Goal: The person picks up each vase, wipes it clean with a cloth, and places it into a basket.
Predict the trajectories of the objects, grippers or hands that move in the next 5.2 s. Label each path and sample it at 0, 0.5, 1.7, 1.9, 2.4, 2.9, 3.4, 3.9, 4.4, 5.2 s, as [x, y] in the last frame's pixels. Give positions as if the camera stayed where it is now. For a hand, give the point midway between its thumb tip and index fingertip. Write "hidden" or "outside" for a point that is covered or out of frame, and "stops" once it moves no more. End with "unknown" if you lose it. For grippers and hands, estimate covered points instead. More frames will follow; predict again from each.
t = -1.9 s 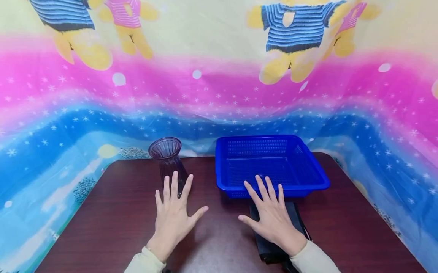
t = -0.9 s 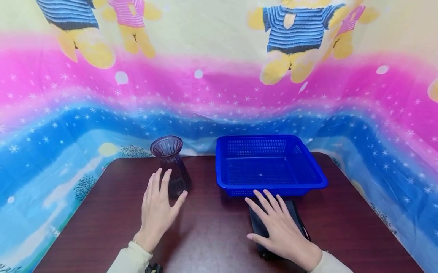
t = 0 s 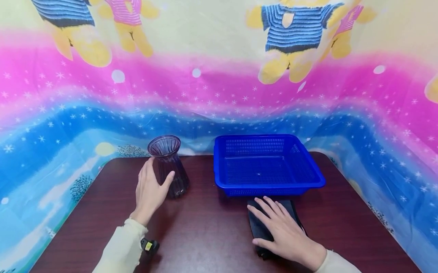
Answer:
dark gray cloth: [274, 228] [274, 228] [274, 228] [274, 228] [274, 228] [273, 227] [271, 224] [271, 222] [270, 222] [265, 218]
left hand: [164, 164] [166, 158] [172, 159] [171, 158] [169, 157] [169, 157] [169, 158] [171, 159] stops

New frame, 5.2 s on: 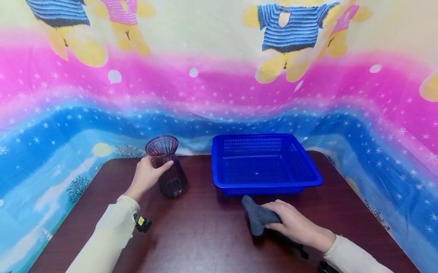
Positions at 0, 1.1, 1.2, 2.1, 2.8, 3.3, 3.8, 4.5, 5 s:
dark gray cloth: [263, 217] [251, 203] [250, 201] [233, 188] [215, 184] [202, 178] [193, 176] [187, 172] [184, 169]
right hand: [263, 220] [249, 205] [248, 204] [232, 192] [215, 187] [202, 182] [196, 181] [191, 177] [188, 176]

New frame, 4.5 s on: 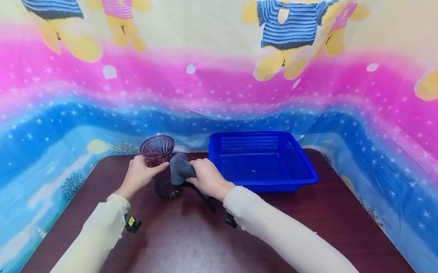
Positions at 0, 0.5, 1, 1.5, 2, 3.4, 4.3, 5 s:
dark gray cloth: [184, 170] [181, 167] [180, 166] [179, 166] [179, 170] [184, 188] [183, 187] [179, 173]
right hand: [189, 175] [186, 174] [184, 173] [184, 175] [185, 179] [191, 196] [188, 196] [182, 180]

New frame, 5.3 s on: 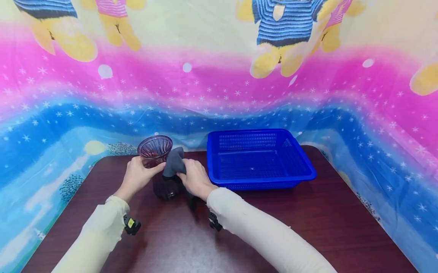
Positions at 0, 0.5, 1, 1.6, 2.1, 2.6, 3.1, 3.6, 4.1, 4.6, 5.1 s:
dark gray cloth: [176, 165] [174, 161] [174, 162] [176, 169] [178, 174] [181, 180] [183, 184] [182, 184] [181, 182] [178, 176] [175, 168]
right hand: [179, 170] [178, 168] [177, 171] [180, 176] [183, 182] [187, 189] [189, 192] [189, 193] [186, 190] [182, 183] [179, 174]

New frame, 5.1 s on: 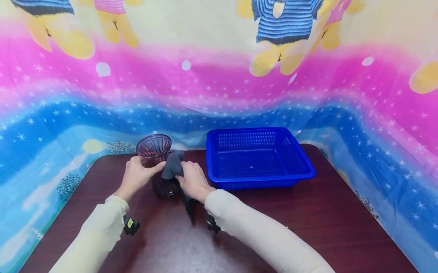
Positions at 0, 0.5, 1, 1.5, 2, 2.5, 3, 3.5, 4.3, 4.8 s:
dark gray cloth: [174, 167] [173, 162] [173, 163] [176, 170] [179, 175] [181, 181] [181, 183] [180, 182] [175, 168] [173, 163]
right hand: [178, 173] [178, 168] [178, 171] [181, 177] [184, 183] [187, 190] [187, 193] [186, 191] [179, 176] [177, 169]

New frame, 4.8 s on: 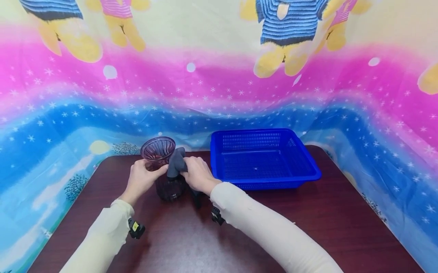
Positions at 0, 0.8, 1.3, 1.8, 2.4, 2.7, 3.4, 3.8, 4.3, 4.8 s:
dark gray cloth: [178, 164] [179, 168] [182, 175] [186, 183] stops
right hand: [182, 170] [183, 176] [187, 184] [191, 192] stops

